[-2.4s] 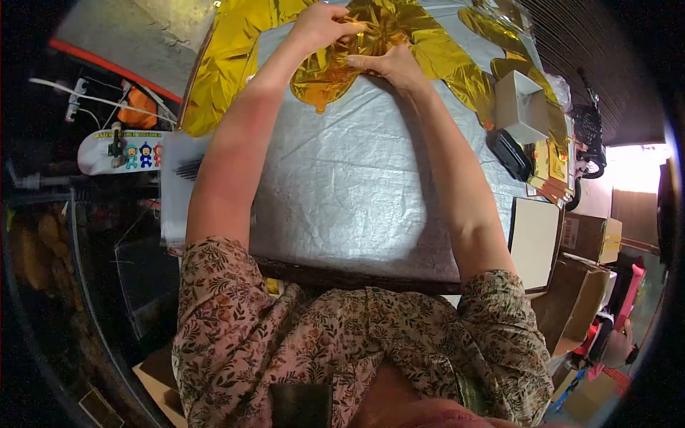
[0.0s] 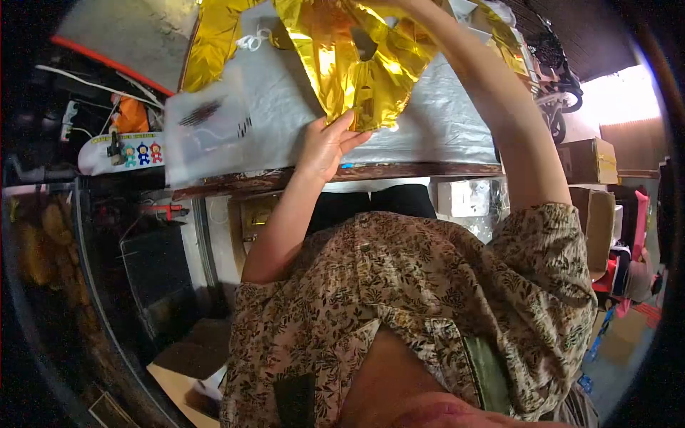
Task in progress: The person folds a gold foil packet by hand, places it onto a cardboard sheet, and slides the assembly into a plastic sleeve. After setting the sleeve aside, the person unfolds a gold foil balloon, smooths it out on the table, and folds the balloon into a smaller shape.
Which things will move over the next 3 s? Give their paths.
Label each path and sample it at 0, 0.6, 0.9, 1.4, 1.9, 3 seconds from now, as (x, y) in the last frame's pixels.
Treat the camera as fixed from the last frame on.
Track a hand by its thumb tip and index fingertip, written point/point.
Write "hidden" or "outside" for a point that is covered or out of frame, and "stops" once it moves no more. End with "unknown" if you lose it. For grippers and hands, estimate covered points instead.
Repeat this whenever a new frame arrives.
gold foil balloon with cutouts: hidden (362, 54) (358, 53) (370, 55) (395, 52) (395, 52)
rounded gold foil balloon: (212, 41) (212, 41) (212, 41) (212, 41) (212, 41) (209, 59)

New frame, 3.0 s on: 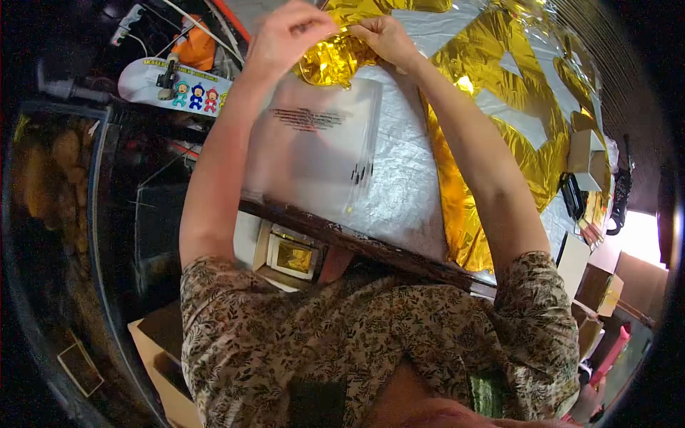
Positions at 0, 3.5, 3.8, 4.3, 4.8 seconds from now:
rounded gold foil balloon: (337, 45) (562, 220) (543, 222) (527, 258) (503, 294)
left hand: (330, 32)/(322, 24) (487, 71)/(484, 52) (479, 110)/(459, 91) (475, 158)/(468, 125) (483, 202)/(482, 163)
right hand: (348, 30)/(350, 35) (543, 231)/(546, 220) (517, 228)/(522, 213) (509, 234)/(513, 224) (491, 262)/(500, 242)

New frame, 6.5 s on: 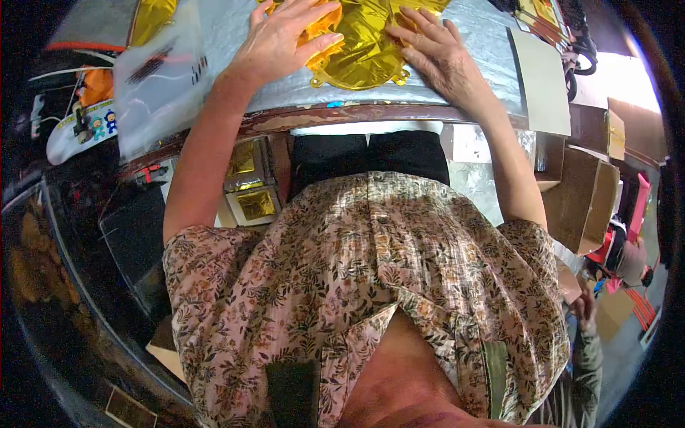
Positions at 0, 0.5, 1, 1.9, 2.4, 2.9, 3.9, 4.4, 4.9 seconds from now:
rounded gold foil balloon: (366, 32) outside outside outside outside outside (376, 9) stops
left hand: (328, 40)/(330, 3) (345, 43)/(343, 3) (366, 19)/outside (293, 4)/outside (294, 5)/outside (293, 5)/outside outside outside (321, 20)/outside
right hand: (408, 51)/(399, 24) (407, 60)/(396, 33) (411, 59)/(400, 27) (390, 47)/(384, 10) stops

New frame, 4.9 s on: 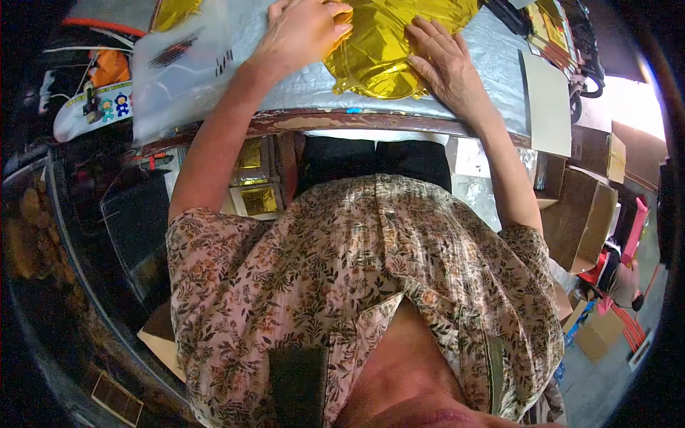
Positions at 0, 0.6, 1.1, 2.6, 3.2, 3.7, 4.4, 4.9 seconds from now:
left hand: (350, 29)/(348, 8) (365, 56)/(363, 14) (356, 54)/(358, 17) outside (550, 25)/(541, 12) (557, 14)/(553, 10) outside unknown
right hand: (414, 59)/(412, 28) (418, 56)/(417, 26) (418, 58)/(415, 28) (537, 10)/(543, 10) (583, 22)/(578, 22) (577, 34)/(571, 28) (566, 15)/(563, 12) outside

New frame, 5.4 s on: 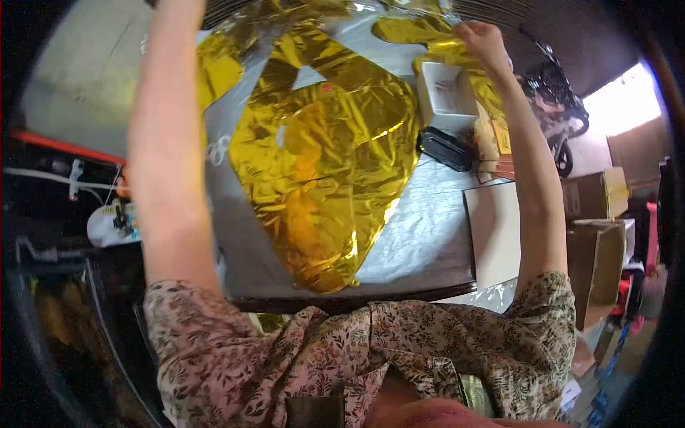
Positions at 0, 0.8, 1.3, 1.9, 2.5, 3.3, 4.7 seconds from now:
gold foil balloon with cutouts: (316, 91) (316, 91) (316, 91) (316, 91) (316, 91) (316, 91) (303, 132)
gold foil balloon with valve tab: (342, 9) (346, 180) (337, 204) (323, 225) (327, 246) (321, 215) (311, 205)
left hand: outside (258, 152)/(312, 167) (292, 150)/(295, 148) (273, 210)/(271, 194) (284, 220)/(281, 205) (298, 233)/(293, 215) (240, 181)/(228, 187)
right hand: (455, 33)/(450, 34) (369, 214)/(360, 213) (361, 287)/(366, 290) (342, 266)/(342, 267) (338, 276)/(342, 284) (344, 250)/(347, 224) (319, 243)/(304, 228)

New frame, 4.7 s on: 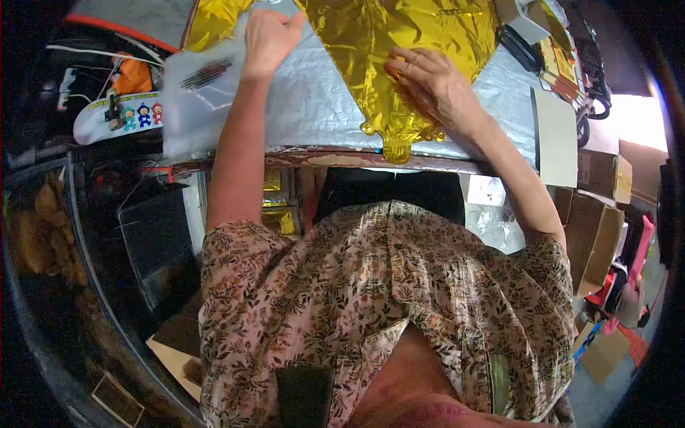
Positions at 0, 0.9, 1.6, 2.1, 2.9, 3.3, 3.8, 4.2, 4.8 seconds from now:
gold foil balloon with cutouts: (337, 27) (346, 47) (374, 53) (374, 59) (373, 61) (381, 8) outside outside outside
gold foil balloon with valve tab: (401, 37) (401, 37) (419, 45) (423, 41) (423, 39) (426, 34) stops
left hand: (307, 15)/(283, 25) (321, 16)/(308, 21) outside/(373, 1) (396, 20)/(381, 19) (395, 19)/(385, 21) (377, 62)/(376, 39) (375, 29)/(376, 12) (374, 14)/outside (379, 21)/outside
right hand: (407, 83)/(394, 60) (401, 86)/(386, 65) stops

